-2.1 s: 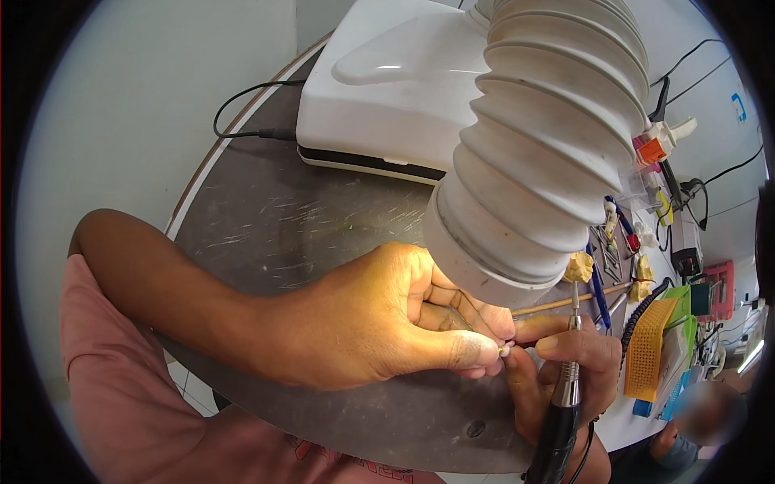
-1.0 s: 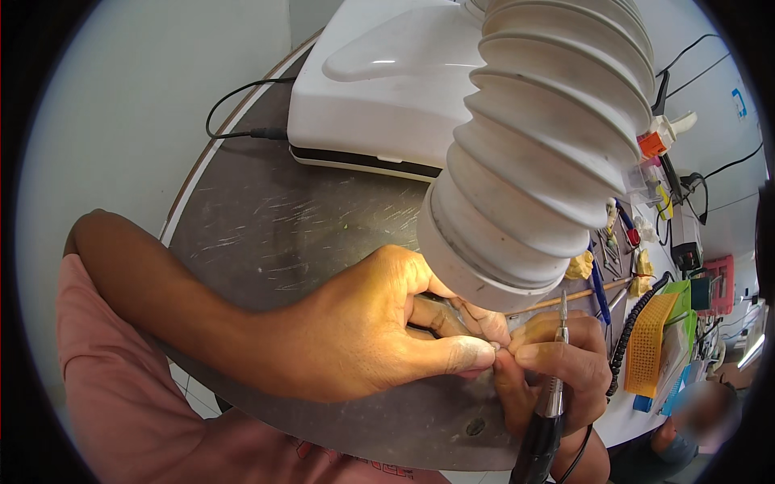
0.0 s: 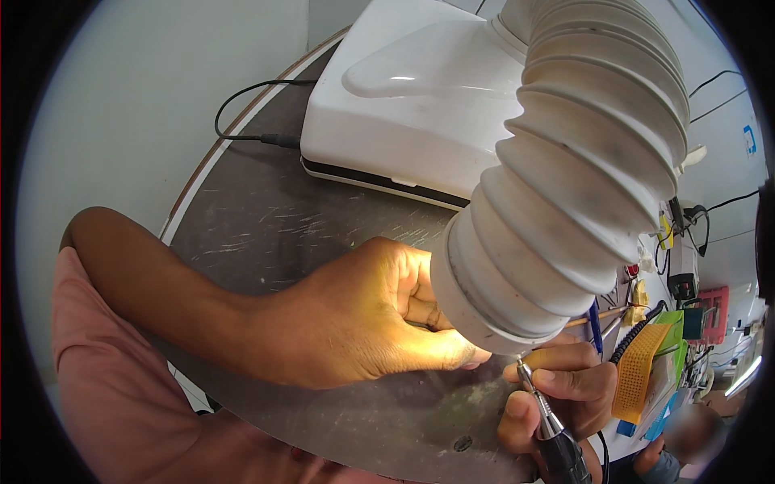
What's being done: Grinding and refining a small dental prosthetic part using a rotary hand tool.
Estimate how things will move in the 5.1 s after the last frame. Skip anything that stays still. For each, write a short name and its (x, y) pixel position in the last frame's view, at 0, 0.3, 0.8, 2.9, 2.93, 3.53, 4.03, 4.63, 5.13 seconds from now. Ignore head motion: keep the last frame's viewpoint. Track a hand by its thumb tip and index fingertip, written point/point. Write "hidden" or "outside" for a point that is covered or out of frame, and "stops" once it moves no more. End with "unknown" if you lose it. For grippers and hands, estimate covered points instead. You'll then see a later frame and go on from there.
left hand: (484, 356)/(499, 320) (483, 357)/(498, 322) (481, 365)/(499, 323) (486, 368)/(495, 327) (484, 368)/(493, 327) (486, 372)/(498, 331) (489, 361)/(497, 327) stops
right hand: (504, 402)/(551, 377) (491, 403)/(535, 377) (488, 405)/(527, 377) (483, 409)/(530, 382) (483, 410)/(530, 382) (488, 409)/(534, 378) (485, 410)/(524, 377) (487, 410)/(531, 378) (491, 411)/(535, 382)

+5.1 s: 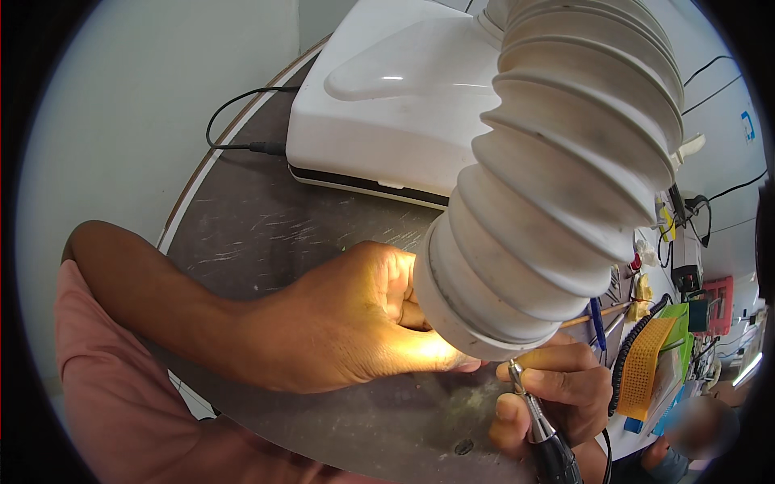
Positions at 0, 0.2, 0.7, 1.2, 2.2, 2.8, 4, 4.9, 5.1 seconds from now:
black and silver rotary handpiece: (549, 446) (545, 446) (541, 447) (544, 446) (541, 446) (550, 441) (555, 440) (552, 426) (562, 431)
left hand: (481, 364)/(495, 324) (477, 367)/(495, 324) (471, 366)/(487, 330) (470, 370)/(492, 325) (474, 365)/(495, 321) (485, 337)/(504, 310) (486, 342)/(499, 317) (490, 338)/(498, 318) (502, 347)/(506, 331)
right hand: (488, 412)/(531, 381) (487, 408)/(528, 377) (477, 413)/(517, 381) (484, 407)/(524, 380) (485, 405)/(520, 374) (494, 400)/(540, 372) (494, 400)/(543, 365) (485, 369)/(538, 357) (502, 377)/(554, 367)

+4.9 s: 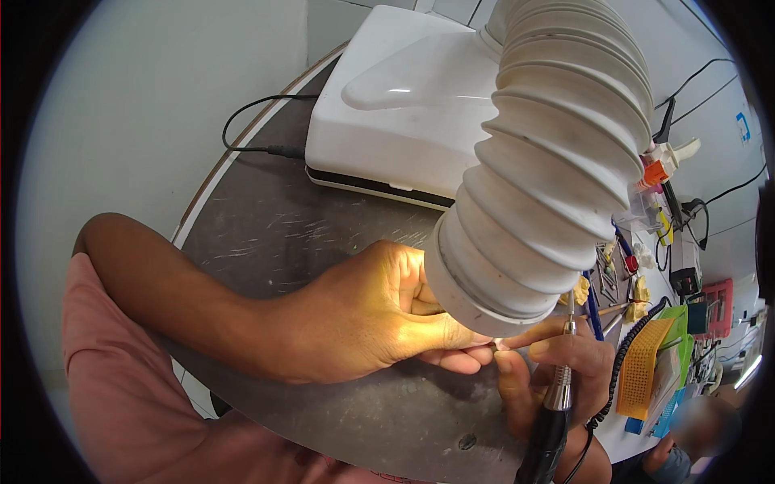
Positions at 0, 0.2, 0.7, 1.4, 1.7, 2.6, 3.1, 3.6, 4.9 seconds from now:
black and silver rotary handpiece: (555, 416) (564, 422) (562, 412) (571, 431) (557, 436) stops
left hand: (494, 330)/(502, 314) (506, 338)/(509, 326) (502, 341)/(505, 325) (484, 346)/(479, 345) (493, 345)/(493, 330) (490, 346)/(493, 323) (486, 347)/(492, 323) (490, 349)/(495, 324) (486, 347)/(493, 316)
right hand: (490, 363)/(540, 350) (506, 370)/(555, 359) (512, 360)/(554, 345) (513, 379)/(547, 333) (505, 396)/(541, 370) (492, 398)/(536, 371) (494, 396)/(535, 365) (495, 397)/(539, 371) (499, 398)/(542, 371)

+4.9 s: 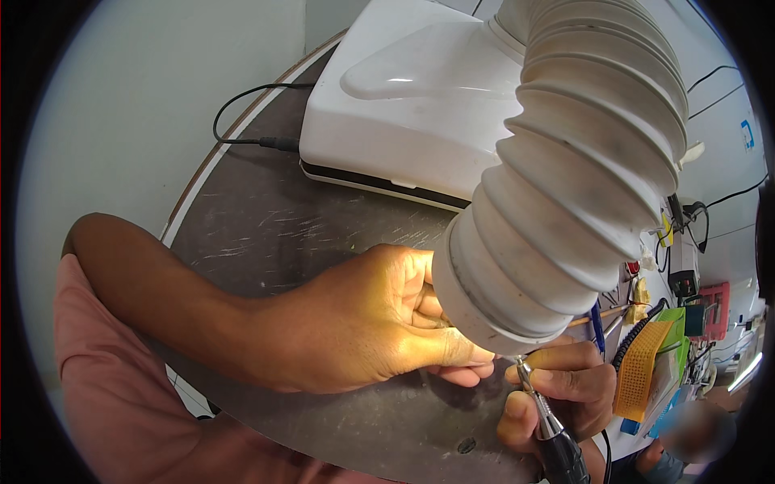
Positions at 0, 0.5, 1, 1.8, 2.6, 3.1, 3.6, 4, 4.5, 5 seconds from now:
black and silver rotary handpiece: (556, 444) (552, 445) (552, 443) (551, 443) (679, 370) (654, 356) (620, 305) (625, 327) stops
small white dental prosthetic: (499, 357) (503, 359) hidden hidden (475, 328) (488, 343) (499, 341) (496, 344) (498, 363) (499, 373)
left hand: (489, 355)/(496, 319) (497, 353)/(499, 328) (493, 353)/(499, 327) (494, 349)/(498, 326) (487, 336)/(490, 320) (483, 364)/(494, 330) (491, 358)/(501, 325) (491, 356)/(496, 324) (494, 357)/(494, 358) (490, 373)/(495, 351)
right hand: (501, 406)/(546, 378) (495, 409)/(538, 377) (498, 405)/(542, 380) (497, 398)/(540, 372) (686, 325)/(657, 334) (623, 378)/(644, 351) (609, 338)/(631, 317) (528, 370)/(554, 336) (497, 376)/(515, 363) (492, 381)/(522, 371)

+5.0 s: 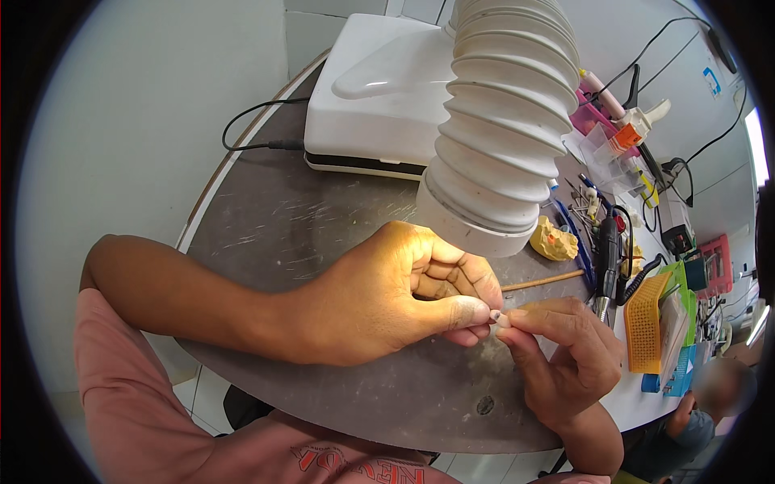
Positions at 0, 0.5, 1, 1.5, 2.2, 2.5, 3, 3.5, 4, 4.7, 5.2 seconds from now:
black and silver rotary handpiece: (608, 260) (608, 260) (608, 260) (608, 260) (608, 260) (608, 260) (606, 269) (687, 287) (569, 373) (543, 374) (540, 378)
small white dental prosthetic: (499, 318) (499, 327) (501, 329) (502, 327) (499, 327) (505, 314) (487, 303) (495, 301) (492, 298) stops
left hand: (490, 317)/(491, 298) (489, 325)/(495, 318) (489, 340)/(492, 299) (488, 339)/(491, 298) (486, 338)/(492, 313) (495, 321)/(499, 309) (488, 307)/(490, 297) (488, 315)/(496, 284) (492, 303)/(491, 290) (486, 303)/(482, 289) (484, 307)/(482, 291)
right hand: (496, 332)/(520, 312) (496, 337)/(521, 319) (496, 341)/(523, 321) (497, 337)/(521, 319) (497, 335)/(520, 315) (514, 335)/(545, 314) (598, 290)/(612, 318) (679, 302)/(662, 304) (508, 339)/(548, 301) (495, 355)/(532, 320) (488, 361)/(517, 322)

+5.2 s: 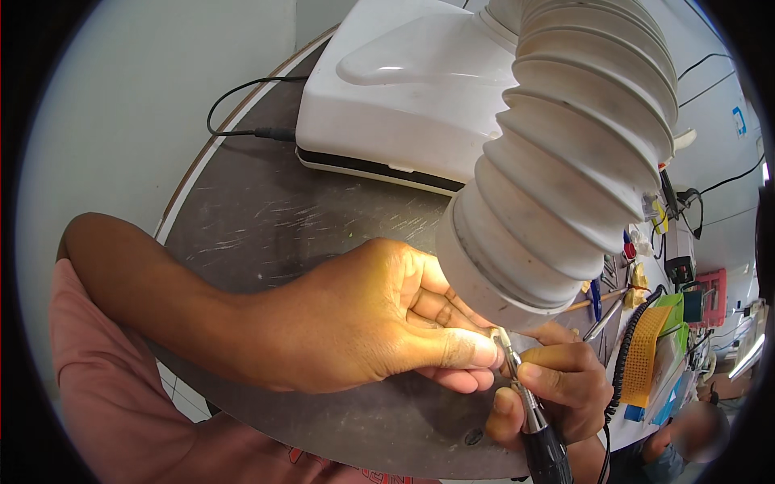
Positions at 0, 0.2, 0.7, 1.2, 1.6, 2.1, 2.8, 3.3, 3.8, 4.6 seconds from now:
left hand: (491, 349)/(488, 323) (491, 349)/(488, 323) (487, 345)/(489, 319) (490, 341)/(486, 326) (494, 349)/(492, 335) (488, 354)/(485, 338) (487, 354)/(484, 341) (485, 346)/(482, 337) (489, 342)/(486, 337) (489, 346)/(489, 334)

